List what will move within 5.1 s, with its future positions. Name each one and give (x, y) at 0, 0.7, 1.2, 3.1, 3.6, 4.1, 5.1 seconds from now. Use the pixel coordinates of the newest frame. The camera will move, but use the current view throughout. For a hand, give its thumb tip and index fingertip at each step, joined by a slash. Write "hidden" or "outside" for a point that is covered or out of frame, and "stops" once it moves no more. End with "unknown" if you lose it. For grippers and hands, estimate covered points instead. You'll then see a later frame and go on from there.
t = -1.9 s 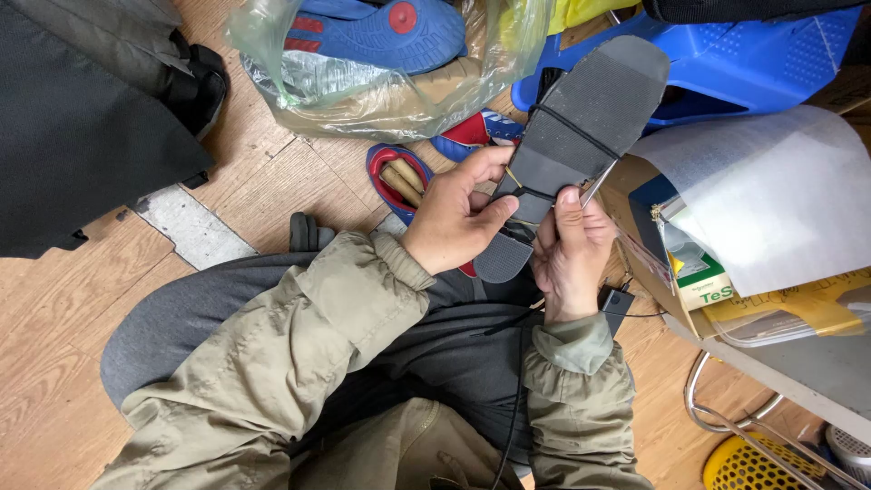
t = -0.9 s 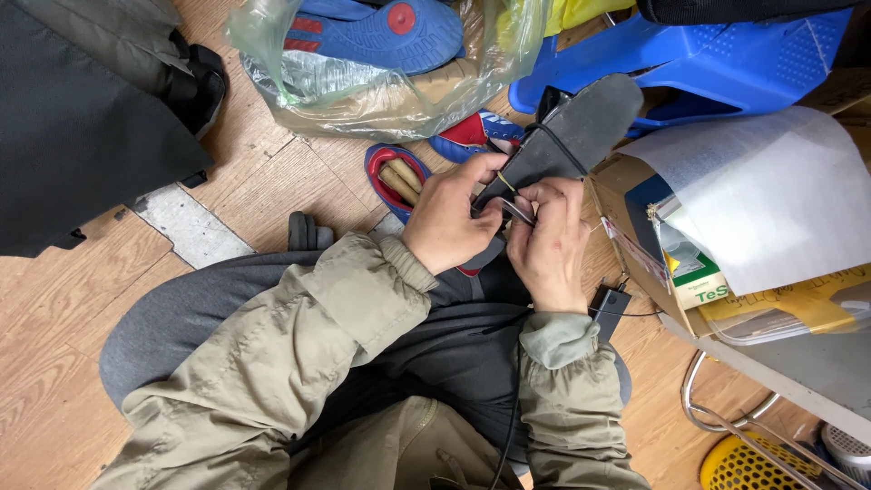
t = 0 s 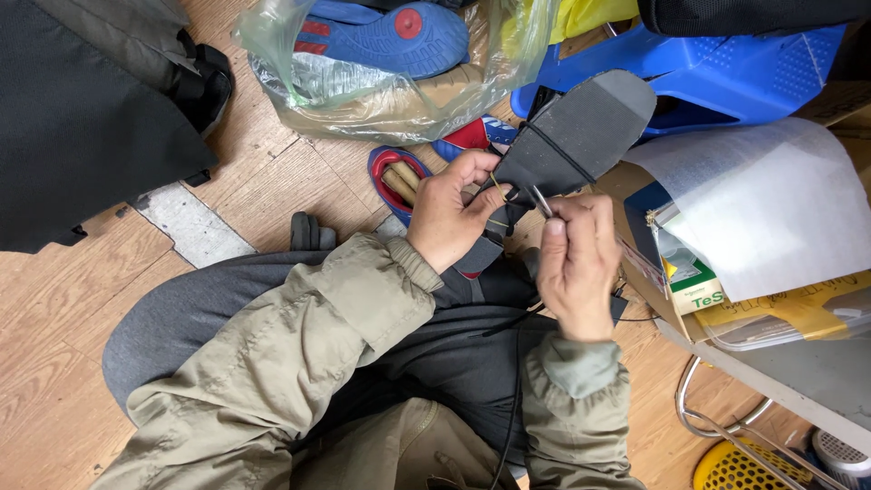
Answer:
black shoe with dark gray sole: (558, 159) (560, 169) (556, 177) (438, 101) (548, 143) (587, 149) (562, 161)
metal tweezers: (543, 204) (532, 205) (609, 180) hidden (602, 184) (615, 191) (586, 208)
black shoelace: (513, 201) (514, 203) (557, 199) (447, 129) (505, 204) (523, 209) (503, 196)
left hand: (507, 185)/(502, 169) (511, 192)/(504, 171) (506, 203)/(526, 191) (433, 132)/(433, 129) (503, 189)/(507, 193) (475, 193)/(489, 221) (507, 191)/(491, 176)
right hand: (563, 217)/(549, 210) (543, 215)/(542, 215) (620, 201)/(617, 192) outside (548, 195)/(548, 181) (564, 182)/(569, 201) (537, 201)/(543, 196)

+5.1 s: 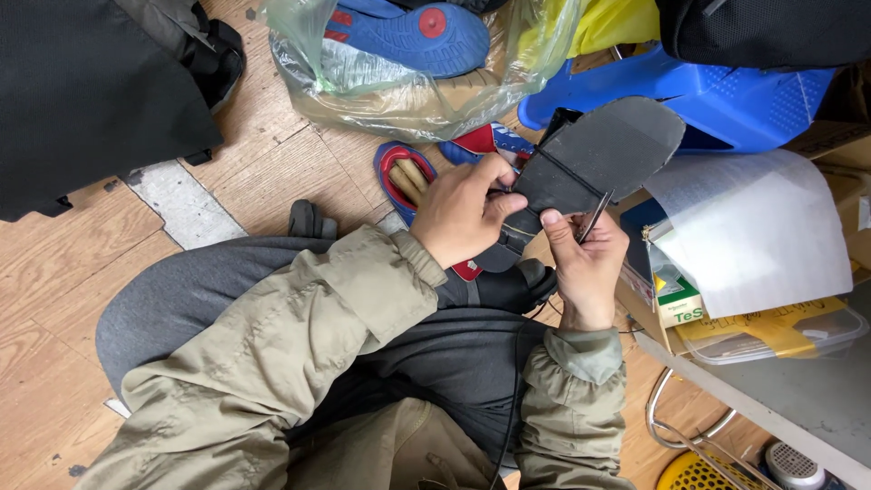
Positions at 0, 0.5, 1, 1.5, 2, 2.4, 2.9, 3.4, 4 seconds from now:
metal tweezers: (595, 218) (592, 215) (595, 206) (541, 226) (525, 221) (526, 245) (527, 250) (569, 237) (549, 222)
left hand: (522, 195)/(507, 179) (504, 195)/(500, 207) (502, 188)/(490, 200) (497, 188)/(499, 177) (507, 194)/(500, 167) (513, 193)/(501, 173) (518, 193)/(506, 183) (529, 194)/(513, 183) (531, 201)/(514, 185)
right hand: (547, 207)/(553, 204) (548, 197)/(547, 211) (548, 200)/(555, 207) (523, 194)/(529, 185) (535, 201)/(535, 200) (527, 212)/(526, 212) (522, 217)/(525, 215) (561, 241)/(566, 223) (565, 236)/(554, 229)

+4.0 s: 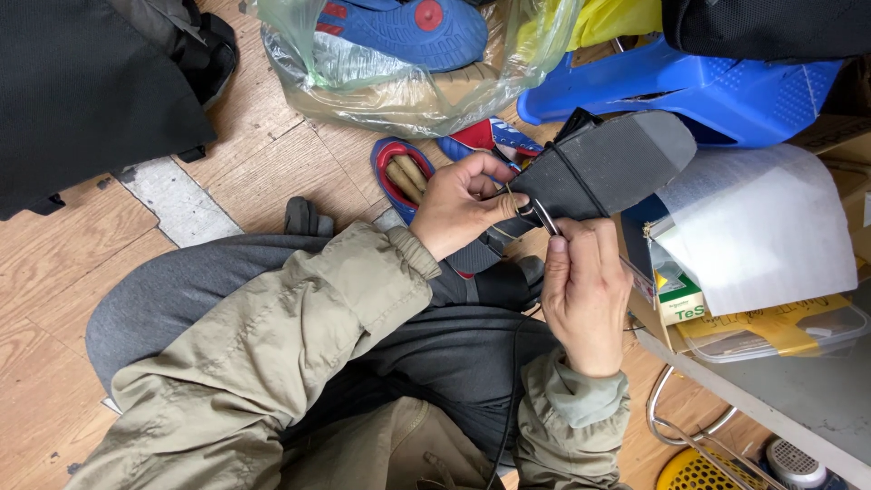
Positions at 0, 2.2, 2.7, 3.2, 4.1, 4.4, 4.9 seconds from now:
black shoe with dark gray sole: (580, 180) (539, 159) (525, 121) (508, 79) (562, 177) (567, 176) (600, 170)
metal tweezers: (547, 220) hidden hidden hidden (582, 211) (579, 221) (605, 214)
black shoelace: (528, 210) hidden (664, 313) (353, 161) (356, 178) (354, 178) (362, 172)
left hand: (530, 199)/(513, 182) (505, 178)/(481, 190) (492, 156)/(467, 172) (474, 137)/(466, 150) (509, 204)/(523, 180) (520, 207)/(535, 203) (468, 162)/(469, 159)

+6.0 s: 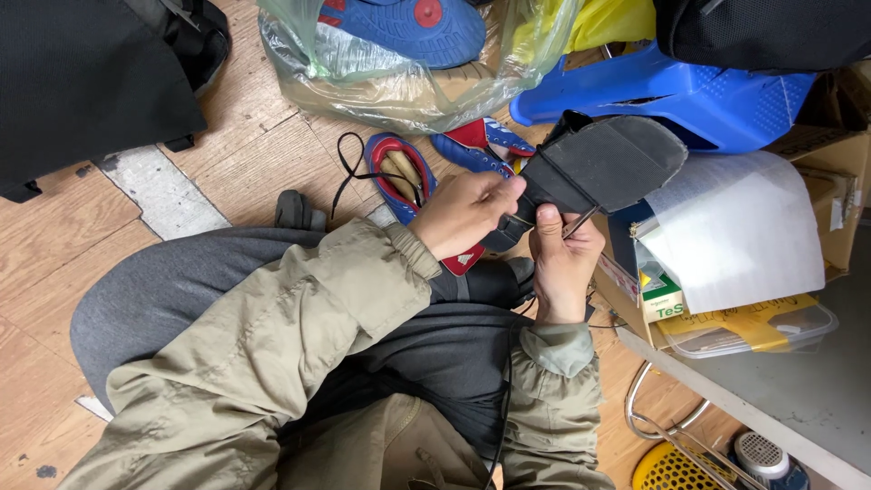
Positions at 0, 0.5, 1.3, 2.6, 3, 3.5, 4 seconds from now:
black shoe with dark gray sole: (578, 178) (576, 175) (549, 173) (570, 175) (569, 175) (571, 186) (565, 171)
metal tweezers: (578, 223) (584, 218) (524, 233) (552, 228) (540, 210) (538, 203) (558, 191)
left hand: (517, 180)/(513, 212) (505, 196)/(497, 204) (502, 190)/(518, 168) (517, 189)/(516, 187) (518, 187)/(514, 183) (516, 196)/(515, 172) (515, 194)/(528, 161)
right hand: (545, 202)/(537, 197) (553, 207)/(546, 231) (517, 198)/(519, 191) (531, 224)/(541, 207) (561, 225)/(547, 224) (549, 219)/(548, 214) (562, 207)/(572, 196)

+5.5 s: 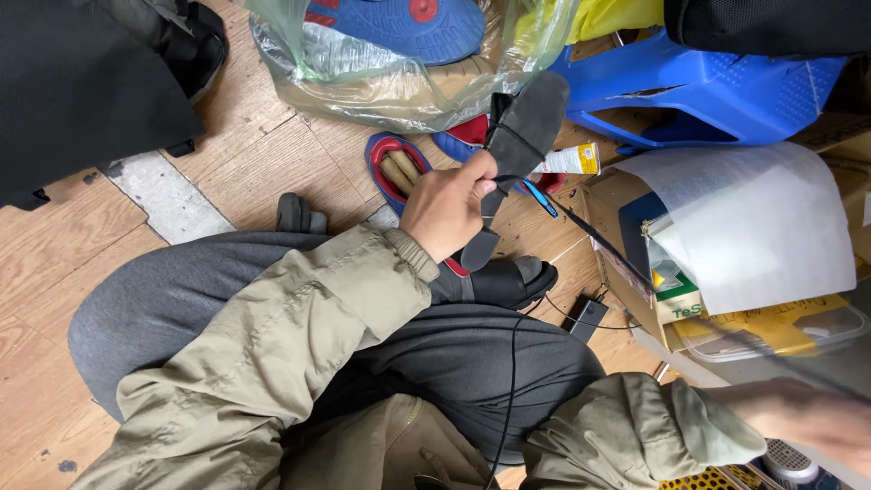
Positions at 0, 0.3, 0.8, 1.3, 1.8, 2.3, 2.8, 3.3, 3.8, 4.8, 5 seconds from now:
black shoe with dark gray sole: (514, 152) (523, 138) (484, 93) (572, 170) (596, 184) (625, 185) (598, 188) (717, 203) (644, 194) (587, 191) (579, 187)
metal tweezers: hidden hidden hidden (599, 213) (615, 223) (641, 231) (615, 231) (717, 246) (655, 235) (612, 223) (605, 226)
black shoelace: (619, 259) (654, 235) (486, 169) (525, 219) (539, 219) (520, 223) (520, 233) (524, 169) (417, 164) (537, 208) (529, 204)
left hand: (481, 187)/(487, 183) (484, 171)/(483, 168) (450, 139)/(457, 145) (514, 200)/(522, 206) (517, 207)/(526, 217) (507, 184)/(505, 207) (513, 212)/(520, 224) (454, 155)/(451, 185) (518, 203)/(528, 189) (521, 207)/(522, 197) (511, 196)/(527, 176)
right hand: outside (869, 362)/(852, 355) outside (554, 201)/(556, 223) (574, 207)/(573, 224) (598, 206)/(596, 225) (564, 208)/(569, 220) (703, 216)/(680, 237) (614, 212)/(614, 230) (576, 207)/(571, 231) (557, 206)/(566, 223)

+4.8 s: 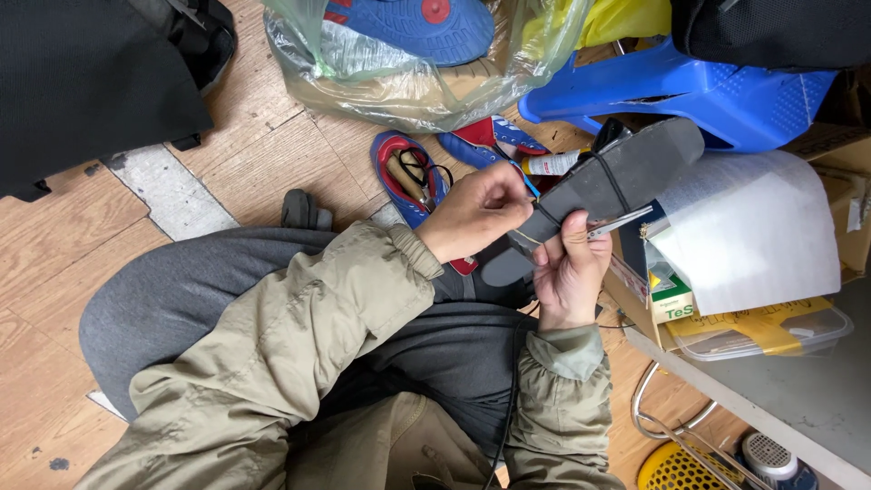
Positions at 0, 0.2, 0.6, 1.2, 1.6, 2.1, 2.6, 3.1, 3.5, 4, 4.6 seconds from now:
black shoe with dark gray sole: (592, 193) (583, 188) (569, 179) (573, 172) (575, 173) (567, 170) (563, 174) (570, 174) (563, 171) (584, 178) (596, 176)
metal tweezers: (615, 225) (609, 227) (603, 218) (603, 213) (593, 217) (585, 218) (586, 217) (582, 216) (583, 217) (597, 219) (609, 219)
black shoelace: (542, 208) (534, 204) (530, 198) (532, 195) (529, 194) (509, 191) (521, 200) (514, 195) (522, 200) (528, 200) (537, 199)
left hand: (526, 208)/(528, 197) (516, 197)/(532, 177) (508, 188)/(525, 175) (511, 179)/(527, 164) (510, 178)/(526, 163) (524, 193)/(517, 164) (504, 178)/(515, 174) (516, 185)/(522, 171) (498, 176)/(512, 166) (514, 185)/(530, 172) (514, 185)/(515, 194)
right hand: (581, 208)/(575, 232) (562, 207)/(570, 224) (559, 205)/(572, 208) (552, 211)/(579, 200) (549, 210)/(577, 187) (541, 211)/(569, 184) (539, 210)/(562, 196) (533, 206)/(560, 202) (540, 214)/(566, 187) (548, 210)/(577, 194) (566, 204)/(587, 202)

